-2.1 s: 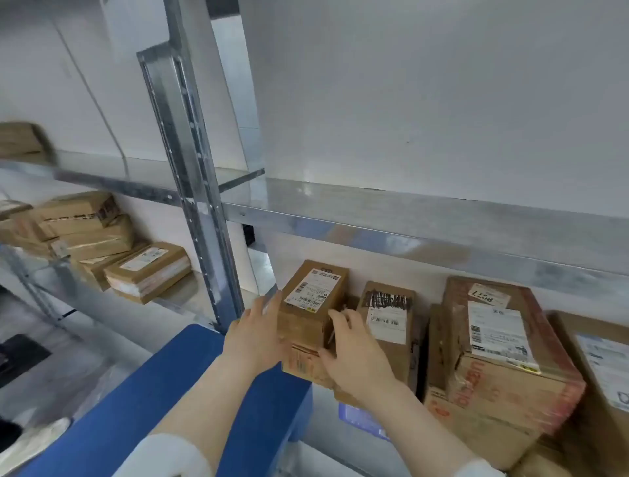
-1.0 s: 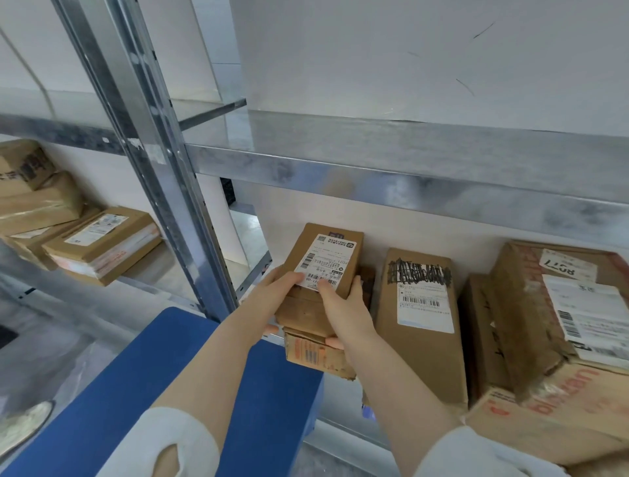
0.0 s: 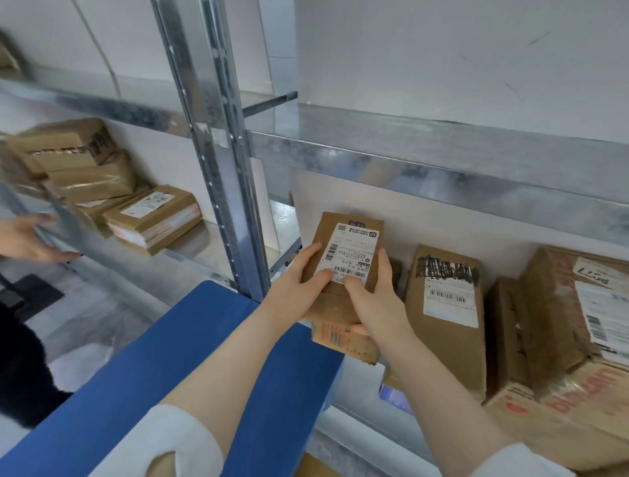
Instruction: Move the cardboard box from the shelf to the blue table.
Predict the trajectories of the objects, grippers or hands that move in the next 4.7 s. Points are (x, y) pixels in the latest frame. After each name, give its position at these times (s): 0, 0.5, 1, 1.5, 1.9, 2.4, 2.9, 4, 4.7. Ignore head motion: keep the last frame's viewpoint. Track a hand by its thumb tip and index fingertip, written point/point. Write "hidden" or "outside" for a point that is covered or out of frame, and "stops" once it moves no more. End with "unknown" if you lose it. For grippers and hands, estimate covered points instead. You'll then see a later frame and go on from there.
small brown box with white and yellow label: (346, 266) (225, 349) outside outside outside outside hidden hidden hidden
long brown box with scribbled-out label: (444, 317) (444, 317) (444, 317) (444, 317) (444, 317) (444, 317) (444, 317) (440, 305) (399, 311)
left hand: (329, 265)/(321, 239) (199, 359)/(182, 320) outside unknown
right hand: (348, 274)/(383, 245) (235, 358)/(258, 294) outside outside outside outside (262, 400)/(290, 336) (428, 346)/(473, 313) (393, 369)/(441, 308)

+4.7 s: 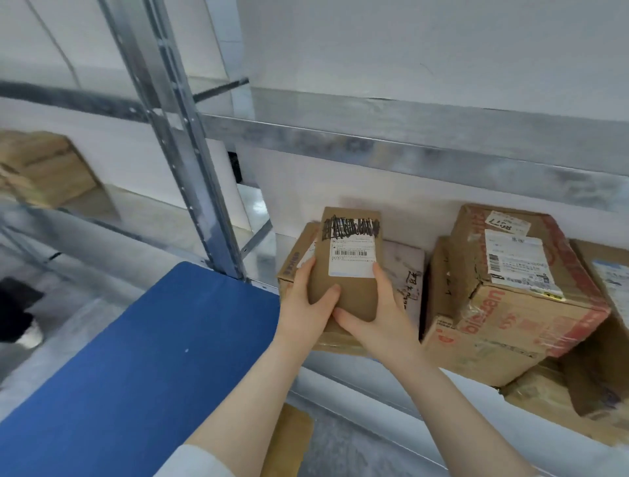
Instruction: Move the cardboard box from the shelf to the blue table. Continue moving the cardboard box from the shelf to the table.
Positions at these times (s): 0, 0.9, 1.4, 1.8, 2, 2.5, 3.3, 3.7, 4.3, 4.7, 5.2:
long brown box with scribbled-out label: (348, 268) outside outside outside outside outside hidden hidden hidden outside outside
brown box with red tape and red print: (521, 275) (521, 275) (521, 275) (521, 275) (521, 275) (521, 275) (521, 275) (521, 275) (524, 267) (407, 291) outside
left hand: (334, 284)/(315, 253) outside outside outside outside outside (346, 358)/(314, 340) (509, 311)/(477, 277) (502, 292)/(491, 267) (389, 345)/(377, 305) outside
right hand: (333, 307)/(376, 259) outside outside outside outside outside (426, 352)/(429, 297) (586, 359)/(597, 293) (573, 340)/(566, 273) (447, 349)/(431, 285) outside

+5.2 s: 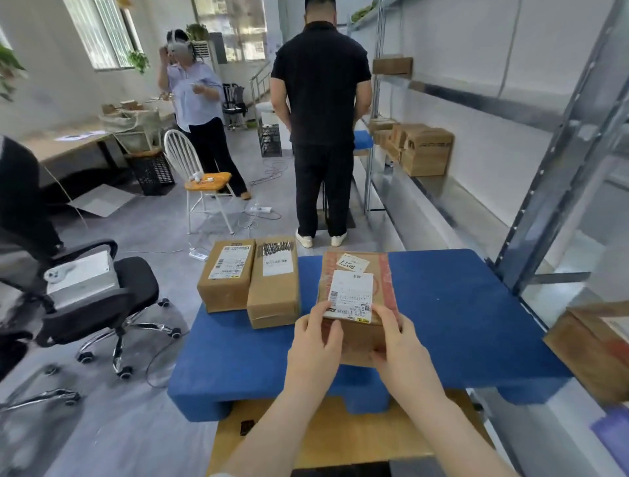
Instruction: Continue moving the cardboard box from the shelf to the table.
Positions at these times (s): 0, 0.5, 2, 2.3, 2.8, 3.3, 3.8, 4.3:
brown box with red tape and red print: (356, 303) (342, 297) (326, 273) stops
left hand: (337, 318)/(336, 297) (329, 316)/(326, 302) (314, 288)/(306, 274) (313, 288)/(303, 272) (419, 297)/(406, 272) outside unknown
right hand: (376, 346)/(376, 301) (367, 331)/(360, 296) (345, 304)/(342, 268) (348, 303)/(341, 265) (484, 352)/(495, 306) outside unknown

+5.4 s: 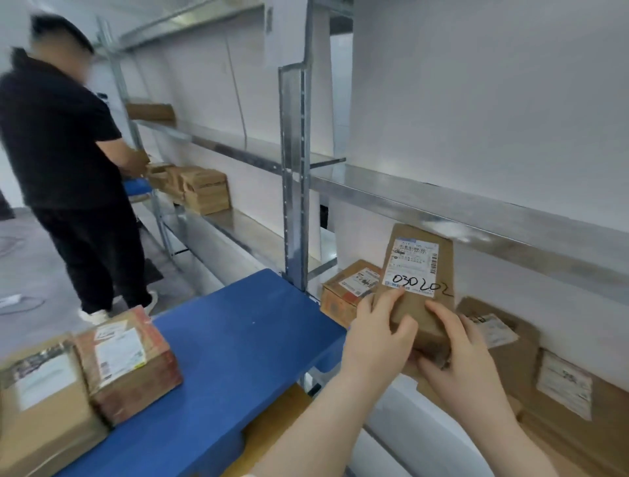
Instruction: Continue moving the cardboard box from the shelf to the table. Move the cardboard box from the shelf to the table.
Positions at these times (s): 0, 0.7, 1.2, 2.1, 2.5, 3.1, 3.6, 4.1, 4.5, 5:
brown box marked 030202: (418, 285) (199, 305) (199, 312) (186, 318) (187, 319) (187, 327) stops
left hand: (407, 315)/(406, 284) (204, 326)/(193, 309) (215, 331)/(199, 320) (199, 334)/(174, 327) (198, 335)/(176, 326) (206, 323)/(183, 310) (349, 325)/(339, 301) outside outside outside
right hand: (416, 362)/(424, 306) (221, 345)/(211, 308) (228, 347)/(217, 317) (215, 350)/(204, 319) (215, 351)/(203, 319) (230, 333)/(222, 300) (376, 336)/(385, 299) outside outside outside

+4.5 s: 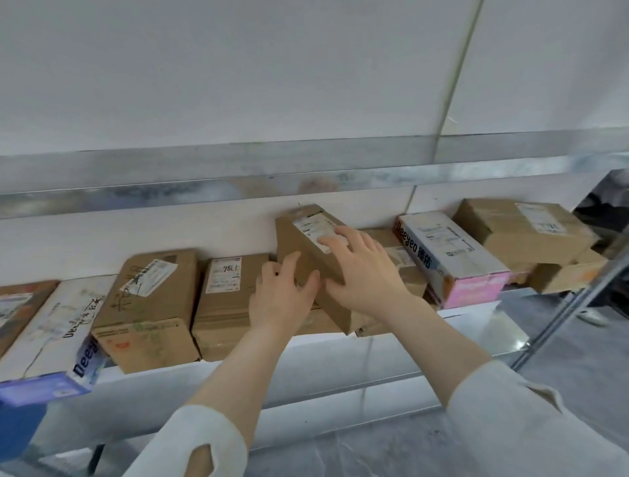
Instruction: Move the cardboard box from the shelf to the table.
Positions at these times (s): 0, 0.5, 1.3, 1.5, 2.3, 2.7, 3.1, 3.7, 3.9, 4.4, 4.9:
tall brown box with clear tape seam: (324, 261) (337, 264) (311, 261) (298, 262) outside outside outside outside outside outside outside
left hand: (314, 269)/(298, 249) (368, 282)/(341, 253) (329, 303)/(302, 257) (315, 306)/(286, 259) outside outside outside outside outside outside outside
right hand: (327, 275)/(320, 237) (386, 315)/(369, 249) (330, 310)/(327, 251) (318, 314)/(313, 253) outside outside outside outside outside outside outside

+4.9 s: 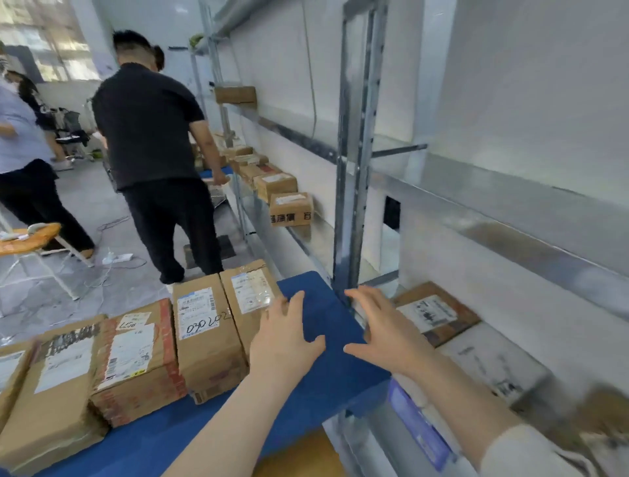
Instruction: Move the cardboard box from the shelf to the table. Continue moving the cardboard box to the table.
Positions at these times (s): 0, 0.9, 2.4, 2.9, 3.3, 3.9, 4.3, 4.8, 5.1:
white and pink Deeyeo box: hidden hidden hidden hidden hidden hidden outside (348, 329) (343, 295)

